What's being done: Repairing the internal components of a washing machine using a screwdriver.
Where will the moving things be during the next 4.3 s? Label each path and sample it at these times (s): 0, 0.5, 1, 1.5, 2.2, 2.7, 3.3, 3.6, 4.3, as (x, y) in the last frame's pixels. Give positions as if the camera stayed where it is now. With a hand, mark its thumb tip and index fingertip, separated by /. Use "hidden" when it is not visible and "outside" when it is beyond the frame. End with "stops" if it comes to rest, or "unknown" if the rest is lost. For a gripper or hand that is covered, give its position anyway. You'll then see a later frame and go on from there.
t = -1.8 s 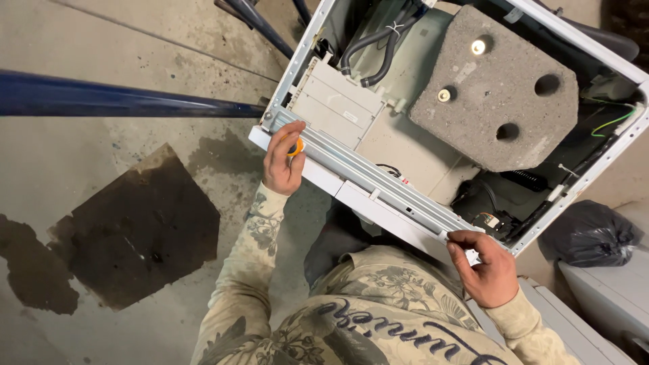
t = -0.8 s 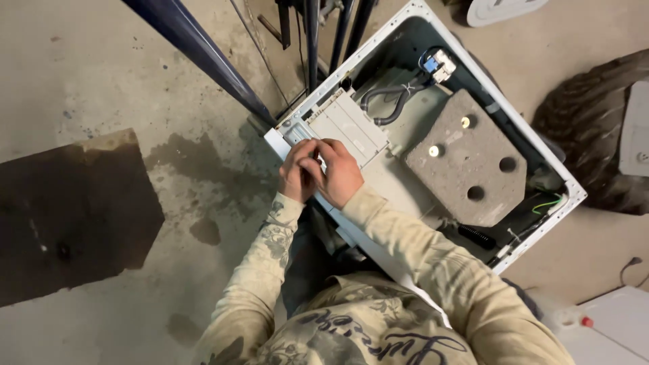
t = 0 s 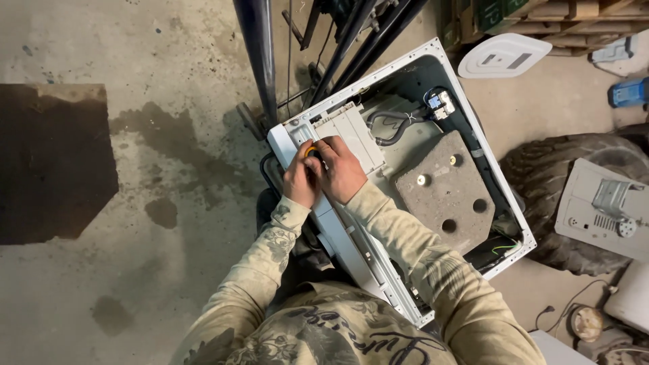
orange stubby screwdriver: (312, 152) (313, 152) hidden hidden (312, 165) (295, 161) hidden hidden hidden
left hand: (317, 162)/(307, 140) (311, 164)/(301, 146) (310, 164)/(303, 141) (316, 165)/(310, 143) (318, 166)/(311, 143) (303, 177)/(300, 156) (303, 175)/(310, 165) (300, 157)/(291, 135) (309, 166)/(302, 163)
right hand: (308, 162)/(315, 142) (308, 161)/(312, 147) (309, 152)/(305, 152) (313, 147)/(308, 152) (303, 175)/(308, 173) (288, 186)/(310, 182) (304, 175)/(306, 161) (307, 173)/(308, 161) (304, 174)/(303, 165)

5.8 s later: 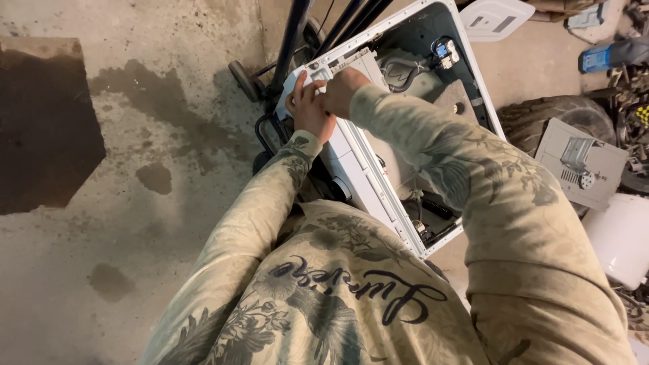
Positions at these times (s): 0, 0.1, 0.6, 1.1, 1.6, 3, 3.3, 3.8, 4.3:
right hand: (343, 109)/(339, 105) (340, 107)/(340, 101) (346, 105)/(345, 103) (342, 108)/(345, 98) (342, 106)/(341, 103) (327, 104)/(347, 99) (340, 107)/(329, 101) (337, 107)/(339, 90) (328, 105)/(340, 94)

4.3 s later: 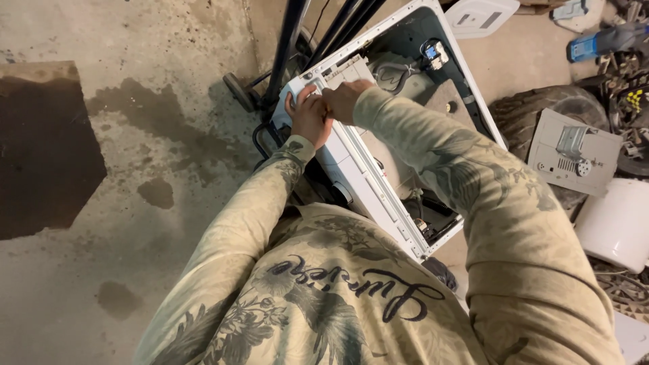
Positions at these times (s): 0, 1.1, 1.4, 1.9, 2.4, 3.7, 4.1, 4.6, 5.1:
orange stubby screwdriver: hidden hidden hidden hidden hidden (477, 276) (478, 265) (477, 254) (466, 260)
white washing machine control panel: (351, 174) (351, 174) (351, 174) (351, 174) (351, 174) (389, 178) (413, 170) (459, 155) (459, 155)
left hand: (331, 112)/(328, 110) (328, 110)/(326, 107) (329, 110)/(327, 108) (326, 108)/(324, 108) (329, 111)/(328, 105) (335, 109)/(330, 103) (346, 108)/(342, 102) (395, 112)/(389, 112) (442, 124)/(445, 119)
right hand: (322, 112)/(333, 100) (329, 110)/(329, 100) (327, 110)/(336, 94) (325, 110)/(338, 96) (353, 103)/(340, 99) (497, 276)/(492, 273) (497, 261)/(492, 259) (496, 251)/(492, 249) (481, 256)/(483, 254)

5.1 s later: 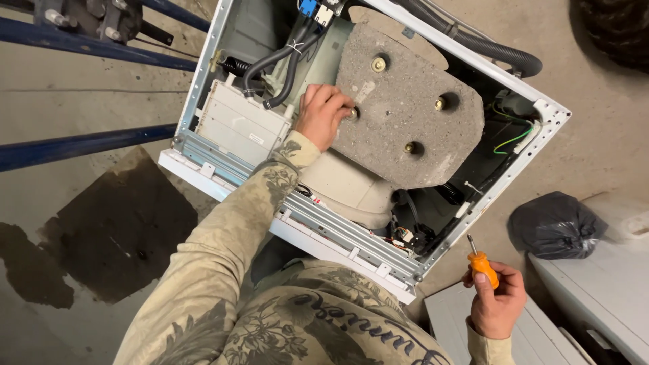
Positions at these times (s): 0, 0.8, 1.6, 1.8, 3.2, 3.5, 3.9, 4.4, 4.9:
orange stubby screwdriver: (481, 266) (462, 252) (413, 155) stops
left hand: (351, 113)/(352, 104) (387, 122)/(385, 117) (271, 150)/(262, 129) (193, 171)/(166, 153) (179, 159)/(181, 146) (173, 155)/(189, 144) (180, 156)/(193, 147) (184, 162)/(195, 149) (197, 171)/(192, 153)
right hand: (479, 274)/(489, 266) (456, 260)/(470, 249) (405, 161)/(417, 140) (427, 193)/(451, 167) (408, 292)/(407, 269) (414, 287)/(410, 266) (423, 280)/(408, 262) (424, 281)/(411, 266) (425, 285)/(415, 266)

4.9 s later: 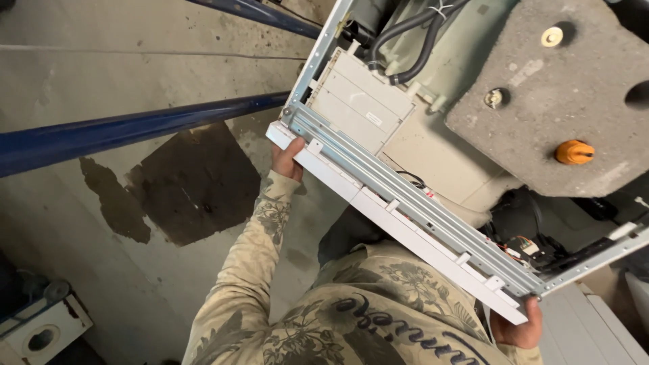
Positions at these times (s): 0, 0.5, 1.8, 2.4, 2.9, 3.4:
white washing machine control panel: (383, 218) (383, 218) (369, 228) (352, 237) (350, 228) (348, 213)
white detergent drawer: (316, 167) (317, 165) (295, 185) (297, 195) (296, 192) (292, 182)
left hand: (298, 141)/(292, 122) (300, 142)/(294, 118) (295, 176)/(280, 156) (301, 158)/(297, 143) (297, 156)/(295, 149) (288, 154)/(287, 139)
right hand: (536, 300)/(520, 275) (526, 304)/(517, 286) (566, 277)/(577, 286) (340, 190)/(345, 178) (322, 179)/(330, 173) (323, 178)/(334, 172)

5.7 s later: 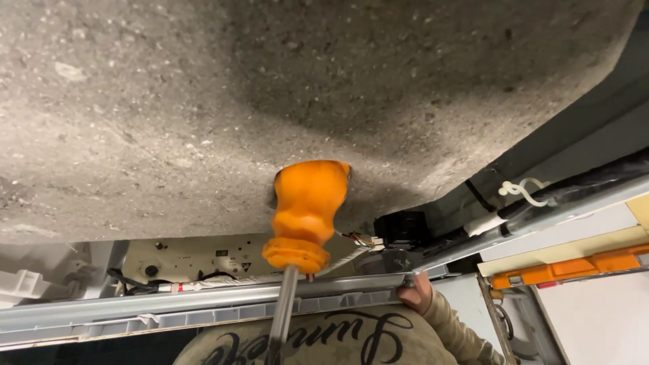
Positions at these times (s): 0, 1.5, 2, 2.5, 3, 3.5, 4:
orange stubby screwdriver: (301, 233) (301, 233) (301, 233) (301, 233) (301, 233) (301, 233) (289, 270)
white washing machine control panel: (203, 320) (184, 295) (194, 301) (200, 291) (211, 280) (179, 293) (186, 265)
right hand: (404, 283)/(394, 266) (457, 274)/(445, 263) (433, 269)/(426, 259) (400, 261)/(396, 254) (380, 224)/(380, 219) (466, 210)/(466, 201) outside

